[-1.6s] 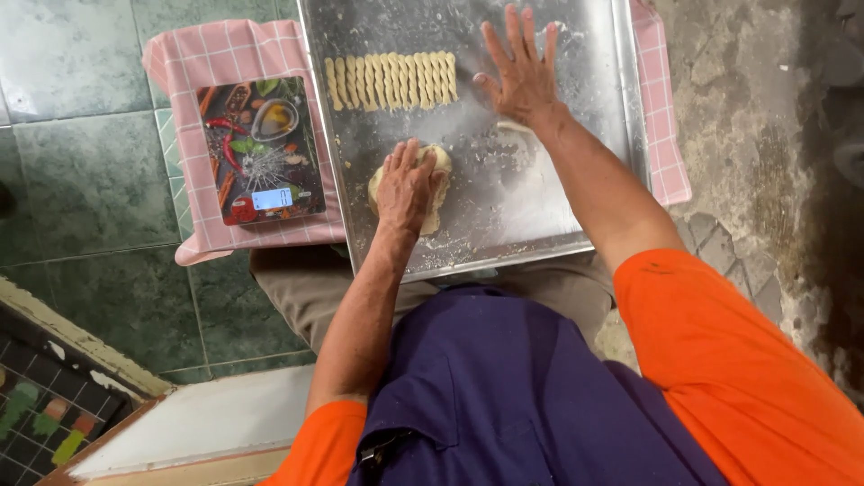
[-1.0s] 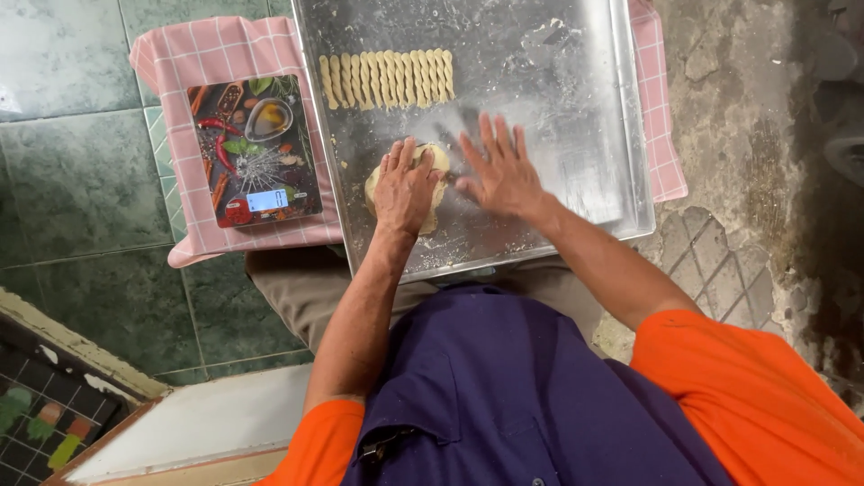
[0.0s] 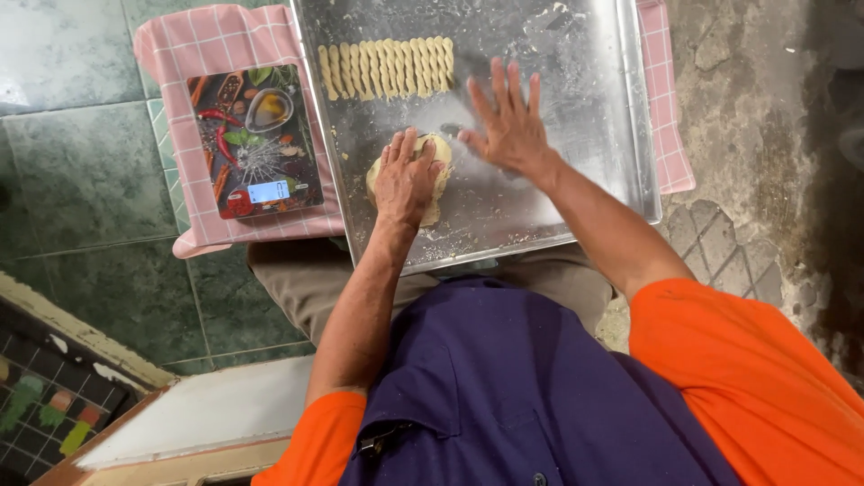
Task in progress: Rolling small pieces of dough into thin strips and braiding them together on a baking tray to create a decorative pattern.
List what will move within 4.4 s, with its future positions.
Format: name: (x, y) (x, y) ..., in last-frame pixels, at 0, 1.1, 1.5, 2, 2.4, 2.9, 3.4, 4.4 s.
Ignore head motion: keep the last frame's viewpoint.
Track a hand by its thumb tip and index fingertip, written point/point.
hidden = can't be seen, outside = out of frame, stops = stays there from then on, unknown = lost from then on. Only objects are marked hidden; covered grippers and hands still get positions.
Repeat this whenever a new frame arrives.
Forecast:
thin dough strip: hidden (514, 165) (514, 160) (513, 153) (512, 147) hidden hidden (494, 144)
right hand: (462, 134)/(472, 77) (476, 108)/(485, 56) (467, 194)/(458, 141) (463, 187)/(461, 136) (472, 104)/(474, 53) (469, 158)/(475, 111) (463, 173)/(462, 120) (465, 115)/(471, 60)

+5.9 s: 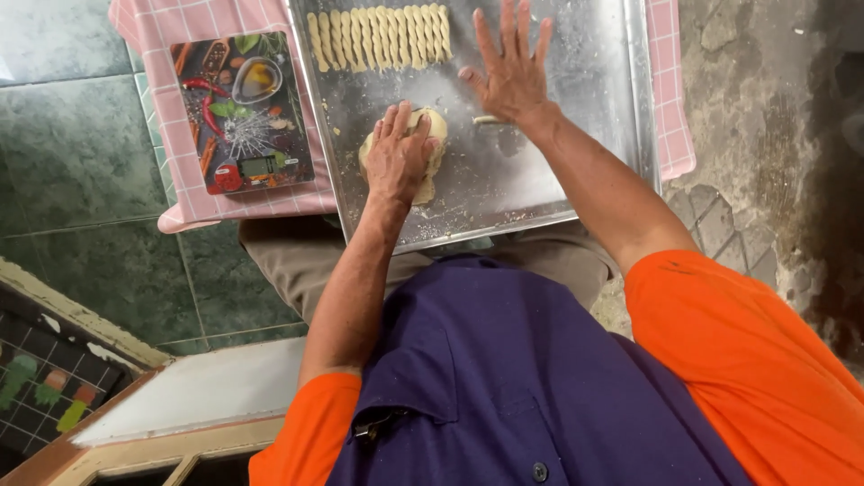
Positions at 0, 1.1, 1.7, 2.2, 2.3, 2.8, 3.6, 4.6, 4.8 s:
thin dough strip: (495, 120) hidden hidden hidden hidden (493, 107) (484, 105) (502, 128) (478, 104)
left hand: (433, 141)/(426, 122) (434, 139)/(426, 117) (433, 139)/(426, 119) (428, 136)/(423, 114) (431, 137)/(422, 116) (432, 138)/(424, 116) (431, 135)/(425, 114) (421, 115)/(413, 109) (421, 111)/(414, 102)
right hand: (464, 71)/(480, 13) (450, 113)/(457, 58) (467, 136)/(469, 90) (459, 70)/(475, 19) (457, 120)/(470, 70) (466, 42)/outside (472, 77)/(481, 24) (454, 134)/(468, 80) (472, 69)/(487, 21)

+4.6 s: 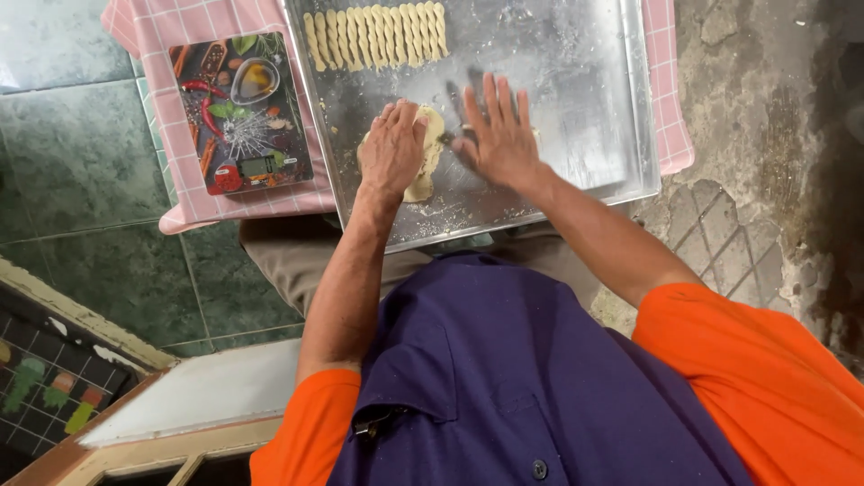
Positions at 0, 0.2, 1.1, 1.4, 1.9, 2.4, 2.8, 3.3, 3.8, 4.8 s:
thin dough strip: (502, 132) (478, 110) (492, 119) (491, 124) (489, 136) (479, 144) (475, 146) (481, 153) stops
left hand: (422, 120)/(414, 115) (422, 116)/(415, 107) (473, 118)/(476, 100) (471, 134)/(484, 132) (471, 149)/(484, 143) (468, 150)/(466, 136) (464, 151)/(457, 135) (465, 155)/(461, 139) (460, 157)/(459, 144) (458, 161)/(457, 150)
right hand: (454, 139)/(469, 86) (472, 75)/(486, 28) (507, 123)/(504, 121) (502, 122)/(504, 117) (498, 129)/(496, 125) (494, 141)/(493, 139) (493, 145)/(489, 144) (492, 159)/(492, 149) (497, 161)/(496, 147) (506, 144)/(499, 138)

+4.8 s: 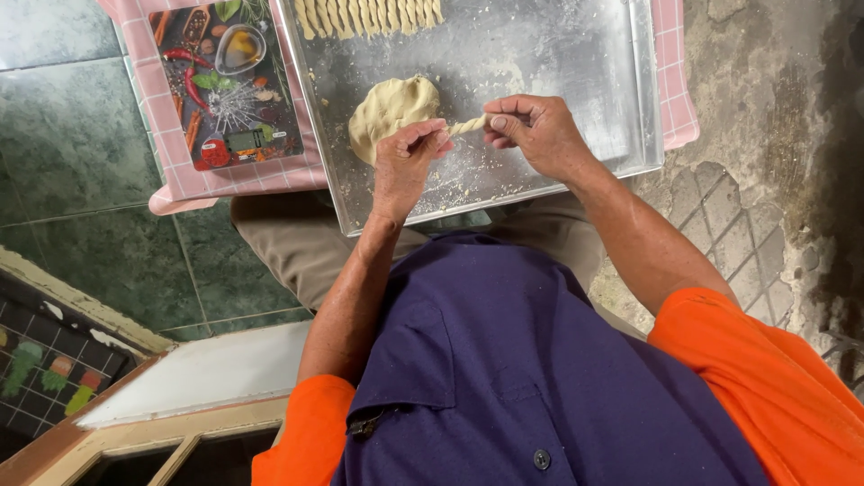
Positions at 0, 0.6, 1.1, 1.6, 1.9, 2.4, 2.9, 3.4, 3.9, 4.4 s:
thin dough strip: (467, 126) (473, 80) (452, 26) (444, 16) (443, 17) (441, 13) (439, 9) (439, 10) (438, 11) (440, 17)
left hand: (445, 134)/(444, 123) (457, 113)/(458, 101) (451, 56)/(449, 66) (447, 47)/(444, 49) (443, 45)/(442, 50) (441, 48)/(440, 48) (441, 46)/(442, 52) (439, 47)/(437, 52) (443, 48)/(441, 44) (432, 81)/(438, 59)
right hand: (494, 115)/(487, 110) (486, 60)/(484, 65) outside/(461, 4) outside outside outside outside outside outside outside

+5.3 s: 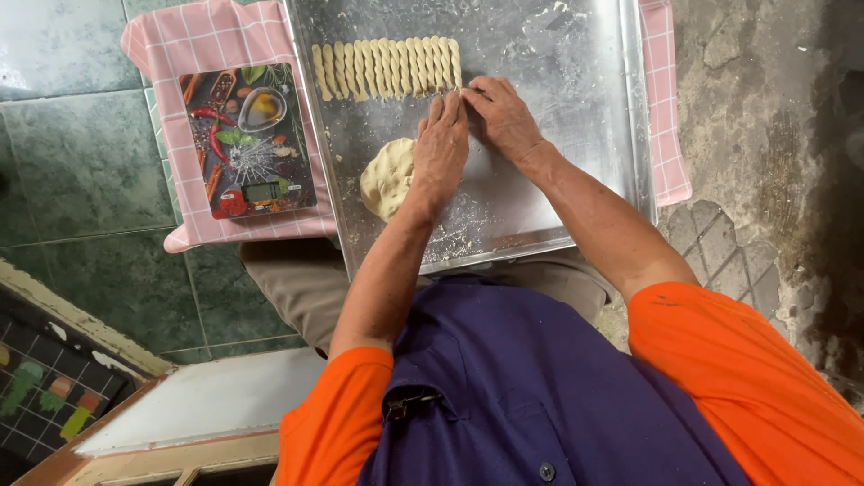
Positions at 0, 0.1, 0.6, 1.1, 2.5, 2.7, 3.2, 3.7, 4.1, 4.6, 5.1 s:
left hand: (459, 130)/(457, 97) (456, 132)/(456, 98) (454, 130)/(461, 127) (450, 131)/(459, 120) (455, 121)/(456, 85) (454, 121)/(457, 86) (460, 158)/(468, 142) (440, 194)/(449, 180) (434, 214)/(428, 190) (433, 210)/(428, 185) (453, 221)/(446, 192)
right hand: (467, 113)/(461, 91) (472, 108)/(461, 92) (476, 119)/(469, 112) (464, 106)/(461, 91) (481, 57)/(451, 36) (479, 53)/(463, 32) (468, 149)/(462, 164) (465, 186)/(457, 181) (438, 168)/(443, 145) (451, 182)/(453, 179) (452, 202)/(455, 193)

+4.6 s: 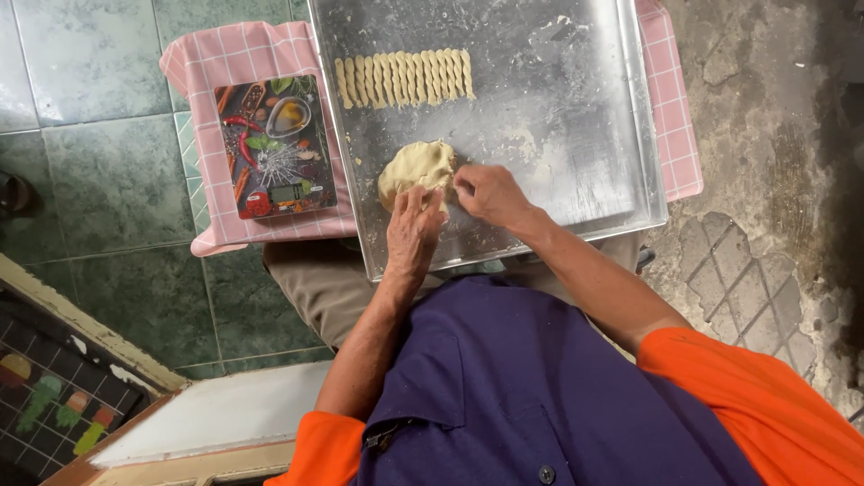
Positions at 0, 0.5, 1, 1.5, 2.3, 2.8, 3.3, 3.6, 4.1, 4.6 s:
small dough lump: hidden (463, 207) (445, 204) (410, 189) (454, 190) (448, 190) (346, 160) (286, 142) (296, 149) (296, 149)
left hand: (444, 217)/(439, 193) (463, 225)/(456, 197) (460, 206)/(460, 191) (410, 187)/(407, 176) (446, 191)/(448, 182) (442, 188)/(448, 175) (383, 175)/(390, 174) (277, 147)/(272, 147) (228, 160)/(219, 146) (246, 155)/(241, 143)
right hand: (461, 189)/(463, 187) (463, 207)/(465, 200) (456, 194)/(460, 192) (453, 181)/(450, 179) (449, 189)/(449, 185) (453, 196)/(451, 188) (468, 167)/(467, 166) (480, 170)/(481, 158) stops

